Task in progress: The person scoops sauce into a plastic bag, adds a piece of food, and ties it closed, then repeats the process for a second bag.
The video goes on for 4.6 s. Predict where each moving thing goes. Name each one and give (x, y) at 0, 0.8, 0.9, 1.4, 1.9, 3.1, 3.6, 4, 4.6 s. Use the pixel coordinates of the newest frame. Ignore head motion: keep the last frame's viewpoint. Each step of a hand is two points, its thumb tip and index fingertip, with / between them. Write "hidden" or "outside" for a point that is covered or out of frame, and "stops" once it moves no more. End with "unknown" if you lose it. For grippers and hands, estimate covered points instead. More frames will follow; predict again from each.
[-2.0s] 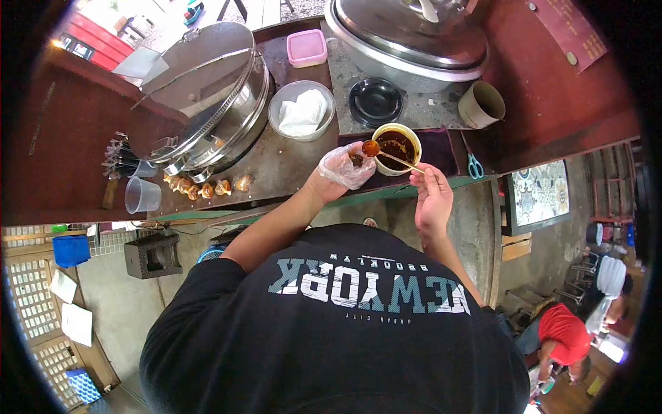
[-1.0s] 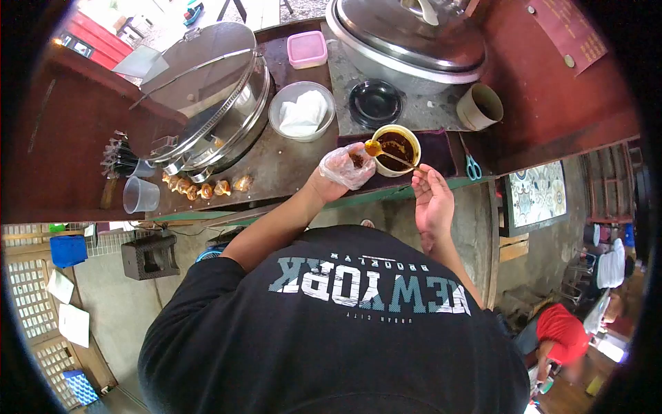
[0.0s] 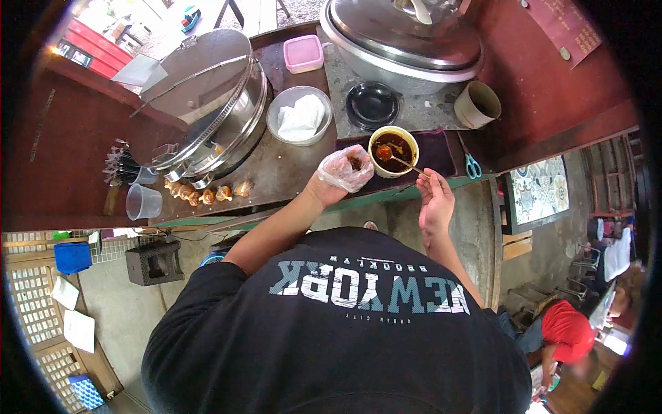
small sauce spoon: (400, 161) (386, 167) (384, 167) (386, 164) (401, 157) (387, 166) (385, 163) (403, 157) (403, 163)
right hand: (434, 175)/(426, 171) (416, 175)/(408, 172) (412, 178)/(404, 174) (426, 174)/(416, 169) (430, 169)/(424, 164) (417, 174)/(409, 170) (425, 173)/(416, 168) (433, 171)/(426, 165) (435, 176)/(428, 170)

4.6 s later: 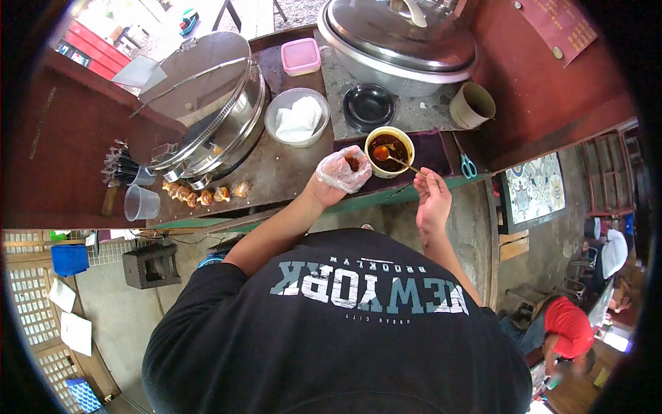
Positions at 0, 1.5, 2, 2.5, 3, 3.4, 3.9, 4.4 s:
small sauce spoon: (399, 161) (387, 159) (396, 164) (404, 179) stops
clear plastic bag with sauce: (343, 170) (344, 171) (334, 171) (292, 168) (253, 179) (261, 174) (273, 143) (283, 133)
left hand: (342, 156)/(355, 151) (357, 165)/(364, 157) (337, 153)/(348, 155) (288, 146)/(301, 142) (244, 180)/(261, 157) (272, 199)/(255, 154) (276, 149)/(274, 125) (287, 156)/(274, 128)
right hand: (431, 175)/(424, 170) (426, 169)/(416, 165) (409, 166)/(410, 162) (326, 180)/(312, 187) (282, 181)/(277, 191) (264, 147)/(259, 152) (314, 122)/(310, 103) (286, 153)/(283, 141)

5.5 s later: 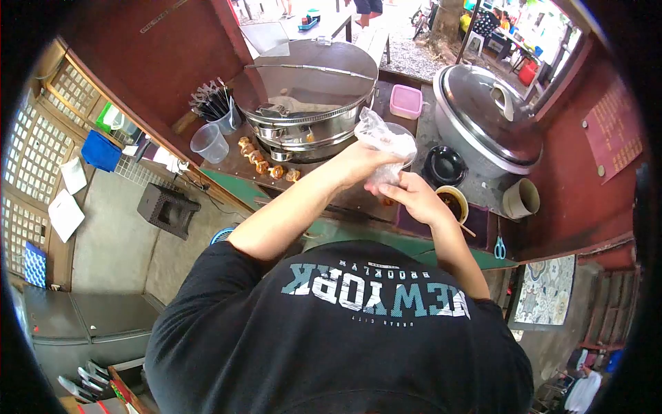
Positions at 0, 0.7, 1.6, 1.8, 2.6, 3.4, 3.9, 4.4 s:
clear plastic bag with sauce: (387, 153) (368, 146) (368, 190) (346, 198) (381, 159) (365, 188) (368, 187) (377, 175)
left hand: (402, 162)/(404, 157) (373, 133)/(376, 133) (367, 198)/(346, 201) (350, 175)/(376, 179) (360, 195)/(376, 170) (367, 197)/(362, 182) (353, 191)/(343, 184) (381, 194)/(378, 198)
right hand: (382, 189)/(374, 189) (384, 166)/(382, 183) (379, 192)/(382, 202) (377, 192)/(380, 201) (385, 196)/(386, 205) (379, 200)/(378, 192) (388, 198)/(385, 194) (373, 175)/(376, 171)

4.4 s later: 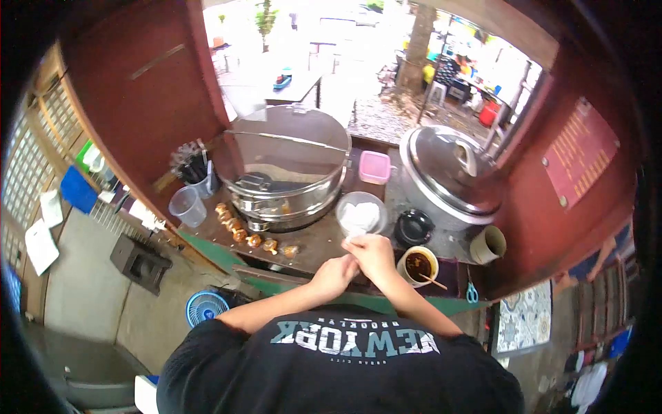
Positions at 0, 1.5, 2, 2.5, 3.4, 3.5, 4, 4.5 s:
clear plastic bag with sauce: (353, 246) (327, 271) (334, 260) (347, 252) (367, 239) (369, 237) (391, 225) (400, 228)
left hand: (357, 263)/(354, 266) (335, 292)/(332, 275) (341, 271)/(336, 256) (345, 253)/(343, 244) (366, 240)/(369, 237) (368, 240)/(373, 238) (377, 238)/(381, 236) (381, 243)/(384, 240)
right hand: (349, 247)/(352, 243) (375, 301)/(337, 278) (371, 266)/(346, 258) (354, 250)/(357, 233) (370, 234)/(370, 225) (373, 232)/(373, 225) (398, 217)/(393, 215) (398, 221)/(393, 225)

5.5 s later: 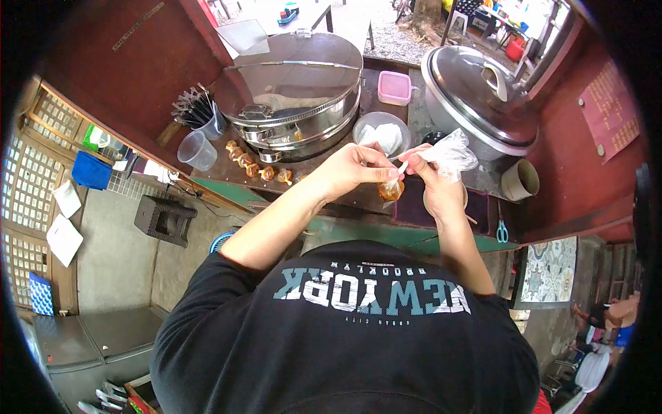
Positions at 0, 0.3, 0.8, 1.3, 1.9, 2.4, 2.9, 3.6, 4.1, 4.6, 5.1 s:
clear plastic bag with sauce: (427, 158) (427, 168) (416, 166) (418, 177) (409, 182) (407, 180) (328, 157) (308, 166) stops
empty clear plastic bag: hidden hidden hidden hidden hidden hidden hidden (377, 133) (379, 131) (383, 142) (370, 155)
left hand: (394, 178)/(397, 177) (394, 193)/(383, 190) (389, 185)/(394, 188) (391, 208)/(384, 206) (384, 210)/(384, 207) (374, 211)/(367, 208) (344, 162)/(340, 158) (353, 185)/(357, 184) (380, 136)/(372, 119) (363, 124)/(355, 127) (349, 145)/(337, 141)
right hand: (411, 156)/(405, 157) (412, 164)/(409, 166) (397, 171)/(395, 170) (407, 179)/(402, 181) (385, 197)/(384, 196) (380, 191)/(383, 194) (379, 161)/(381, 154) (385, 135)/(387, 133) (388, 125)/(391, 118) (409, 134)/(408, 136) (392, 160)/(387, 156)

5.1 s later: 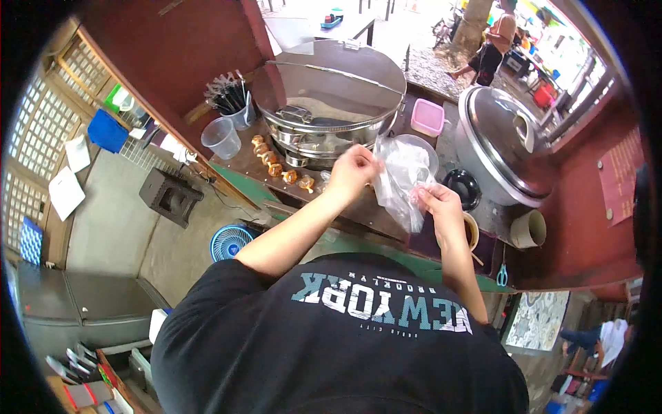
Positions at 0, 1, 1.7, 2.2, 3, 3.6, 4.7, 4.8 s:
empty clear plastic bag: (400, 182) (404, 209) (412, 192) (417, 179) (414, 195) (408, 221) (414, 201) (416, 201)
left hand: (382, 168)/(371, 161) (404, 207)/(408, 194) (391, 197)/(386, 165) (387, 170)/(396, 151) (396, 209)/(402, 209) (406, 208)/(410, 204) (415, 192)/(421, 187) (417, 193)/(422, 188)
right hand: (420, 191)/(416, 187) (416, 208)/(420, 203) (437, 208)/(440, 202) (443, 197)/(448, 187) (429, 202)/(430, 195) (418, 222)/(421, 211) (409, 231)/(416, 219) (406, 233)/(410, 224)

